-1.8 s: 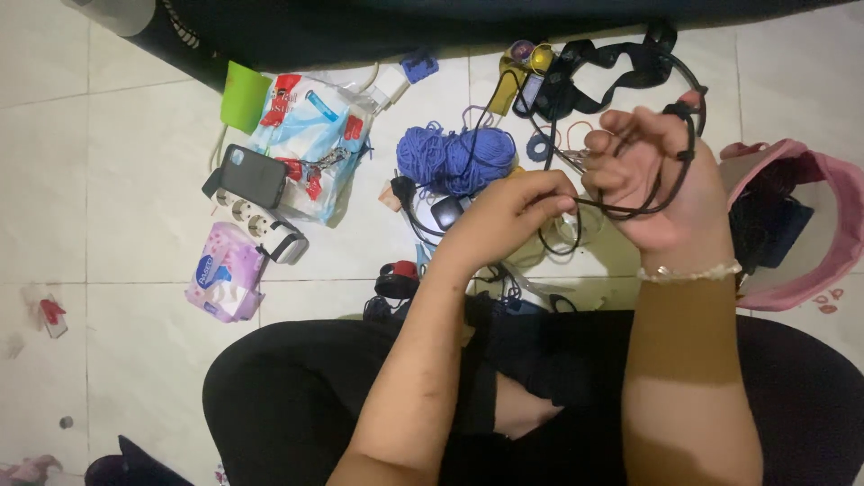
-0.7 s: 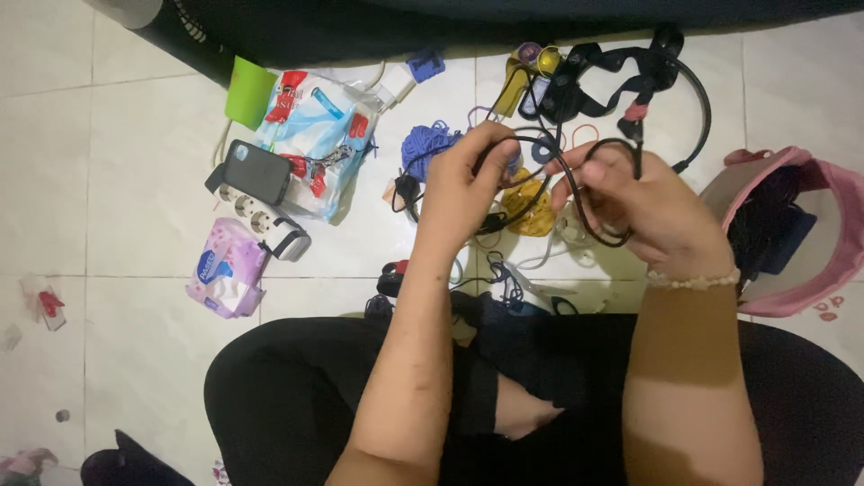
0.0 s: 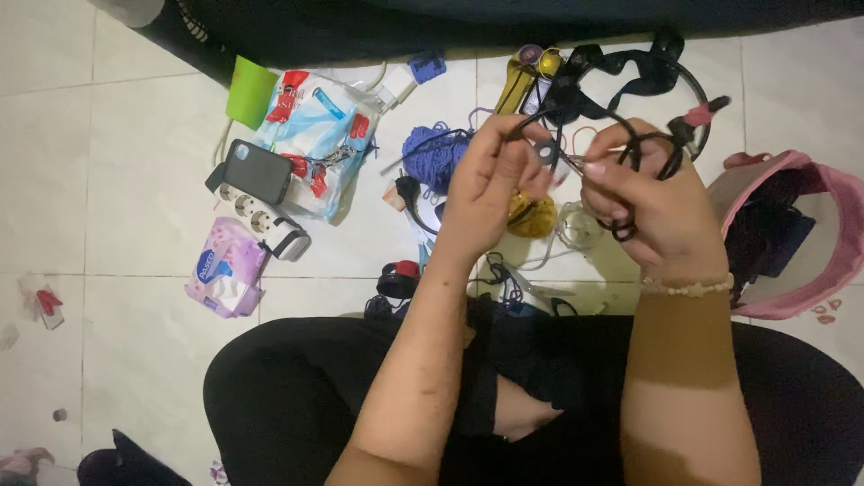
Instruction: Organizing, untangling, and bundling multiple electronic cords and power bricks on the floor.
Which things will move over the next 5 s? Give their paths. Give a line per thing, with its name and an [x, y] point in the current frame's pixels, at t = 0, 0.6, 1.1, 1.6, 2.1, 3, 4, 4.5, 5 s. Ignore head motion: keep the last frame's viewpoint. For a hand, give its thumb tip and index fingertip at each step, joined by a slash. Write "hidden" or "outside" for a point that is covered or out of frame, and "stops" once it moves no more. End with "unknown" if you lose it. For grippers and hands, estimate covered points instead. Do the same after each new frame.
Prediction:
black laptop power adapter with cord: [635, 162] [661, 180] [646, 189] [637, 196] [668, 146] [728, 164] [674, 137] [668, 141] [672, 134]
left hand: [522, 147]/[541, 140] [578, 186]/[576, 202] [600, 230]/[597, 240] [503, 163]/[496, 163] [547, 151]/[549, 158] [613, 201]/[609, 189] [615, 202]/[613, 188] [594, 205]/[586, 207] [581, 204]/[583, 223]
right hand: [591, 166]/[594, 156] [795, 114]/[746, 95] [799, 114]/[758, 128] [834, 108]/[817, 106] [631, 130]/[697, 55] [700, 114]/[734, 120] [641, 140]/[680, 110] [686, 134]/[697, 109] [645, 153]/[658, 107]

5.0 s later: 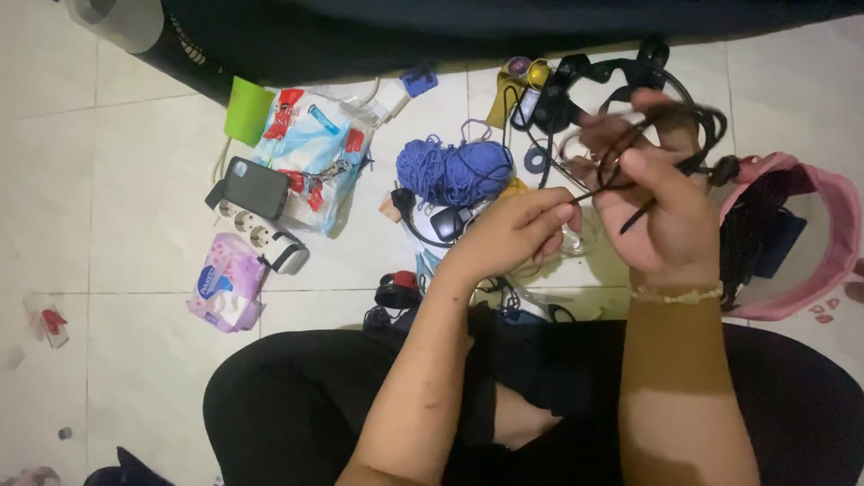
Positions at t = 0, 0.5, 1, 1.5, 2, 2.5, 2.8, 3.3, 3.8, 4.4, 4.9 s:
black laptop power adapter with cord: [655, 142] [665, 149] [627, 201] [622, 204] [622, 207] [598, 168] [632, 199] [583, 177] [551, 214] [610, 176] [681, 179]
left hand: [571, 212]/[574, 230] [558, 210]/[561, 225] [514, 227]/[514, 224] [495, 197]/[487, 195] [498, 165]/[498, 166] [532, 157]/[528, 158] [561, 175]/[565, 176] [478, 138]/[500, 147] [408, 128]/[439, 127] [519, 150]/[532, 157] [596, 207]/[601, 210]
right hand: [629, 161]/[640, 116] [624, 160]/[644, 105] [758, 115]/[746, 124] [781, 116]/[770, 127] [794, 114]/[778, 110] [549, 178]/[557, 176] [650, 120]/[644, 130] [577, 163]/[555, 182] [524, 254]/[516, 242] [629, 133]/[600, 158] [727, 123]/[700, 143]

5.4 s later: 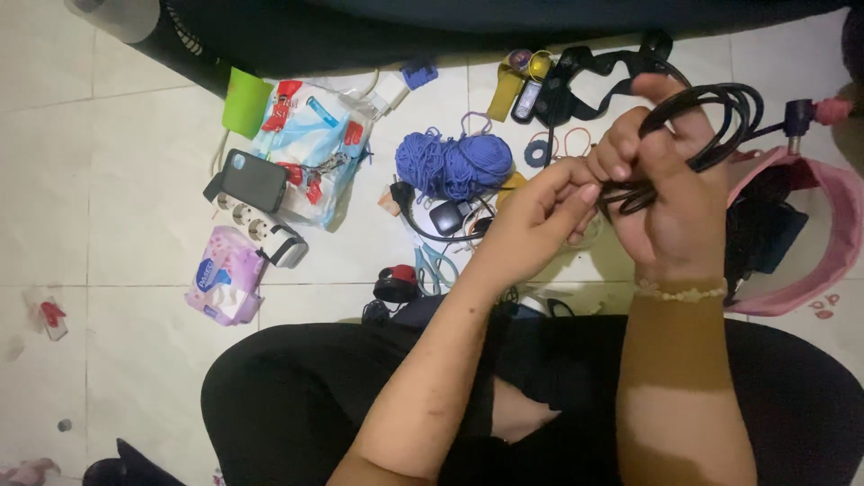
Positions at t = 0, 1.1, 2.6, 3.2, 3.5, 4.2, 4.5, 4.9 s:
black laptop power adapter with cord: [689, 151] [623, 198] [614, 216] [598, 165] [585, 170] [592, 223] [558, 215] [553, 213]
left hand: [597, 193]/[599, 199] [559, 214]/[550, 212] [590, 196]/[596, 208] [561, 227]/[581, 206] [565, 220]/[576, 209] [554, 192]/[558, 201] [544, 179]/[548, 186] [539, 173]/[543, 185]
right hand: [664, 134]/[646, 101] [784, 125]/[751, 158] [692, 130]/[675, 109] [544, 192]/[558, 161] [532, 199]/[541, 171] [747, 103]/[738, 128] [618, 156]/[629, 157] [575, 189]/[585, 173]

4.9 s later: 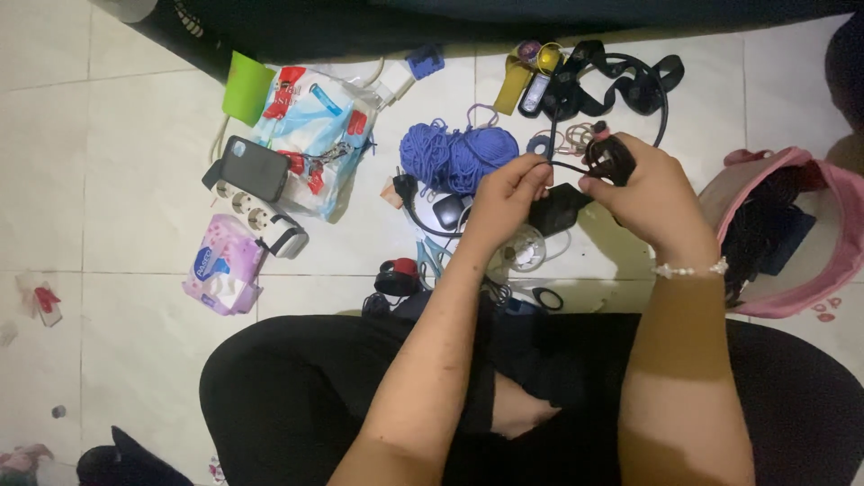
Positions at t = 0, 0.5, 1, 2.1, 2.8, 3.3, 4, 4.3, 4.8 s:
black laptop power adapter with cord: [559, 209] [556, 207] [566, 207] [559, 181] [554, 198] [549, 195] [551, 177] [559, 175] [753, 145]
left hand: [546, 169]/[549, 181] [543, 173]/[547, 176] [555, 189]/[560, 192] [556, 186]/[537, 172] [550, 197]/[548, 173] [543, 187]/[546, 169] [547, 167]/[538, 159] [509, 145]/[530, 148] [539, 200]/[539, 188]
right hand: [583, 185]/[594, 170] [567, 173]/[575, 170] [611, 148]/[610, 152] [689, 122]/[658, 112] [633, 139]/[654, 110] [607, 150]/[607, 125] [540, 198]/[539, 176] [561, 180]/[564, 160] [794, 128]/[755, 113]

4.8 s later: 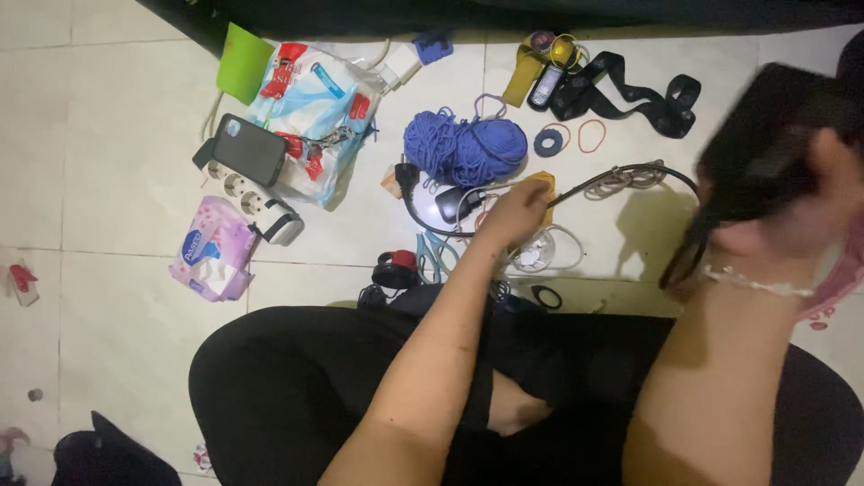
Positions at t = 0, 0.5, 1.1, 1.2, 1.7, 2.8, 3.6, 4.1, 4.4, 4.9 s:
black laptop power adapter with cord: [769, 149] [765, 288] [821, 166] [823, 172] [664, 155] [595, 150] [617, 170] [765, 145] [799, 144] [816, 182]
left hand: [543, 194]/[544, 181] [578, 226]/[574, 210] [622, 240]/[616, 226] [620, 239]/[611, 232] [571, 161]/[595, 123] [570, 153]/[577, 107] [540, 119]/[570, 102] [596, 167]/[616, 162] [618, 188]/[632, 211] [520, 198]/[515, 206]
right hand: [820, 133]/[779, 115] outside outside/[838, 130] outside/[831, 138] [719, 130]/[693, 111] [573, 184]/[616, 117] [658, 179]/[595, 131] [848, 164]/[763, 126] outside/[784, 138] outside

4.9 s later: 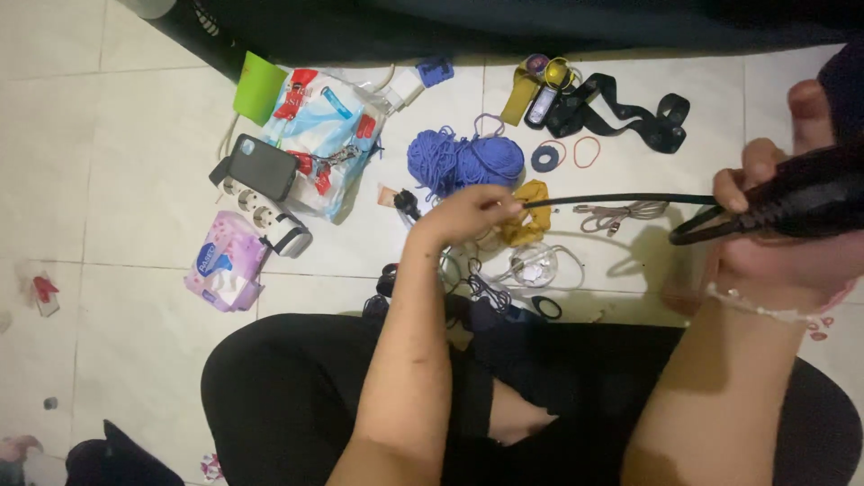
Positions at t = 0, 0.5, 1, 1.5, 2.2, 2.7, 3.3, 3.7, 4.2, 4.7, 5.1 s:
black laptop power adapter with cord: [803, 193] [708, 201] [572, 191] [543, 229] [594, 183] [621, 160] [597, 147] [571, 143] [567, 140] [559, 152] [549, 156]
left hand: [521, 211]/[516, 218] [506, 194]/[517, 165] [487, 184]/[504, 153] [452, 205]/[481, 201] [517, 160]/[528, 147] [489, 159]/[498, 173] [595, 208]/[554, 132] [602, 211]/[528, 133] [594, 204]/[528, 126] [587, 218]/[527, 124] [569, 211]/[514, 136]
right hand: outside [758, 211]/[725, 155] [556, 214]/[583, 174] [540, 244]/[544, 189] [640, 165]/[554, 164] [661, 155]/[612, 129] [626, 143]/[616, 119] [627, 147]/[593, 125] [643, 141]/[579, 119] [624, 154]/[564, 135] [607, 160]/[549, 141]

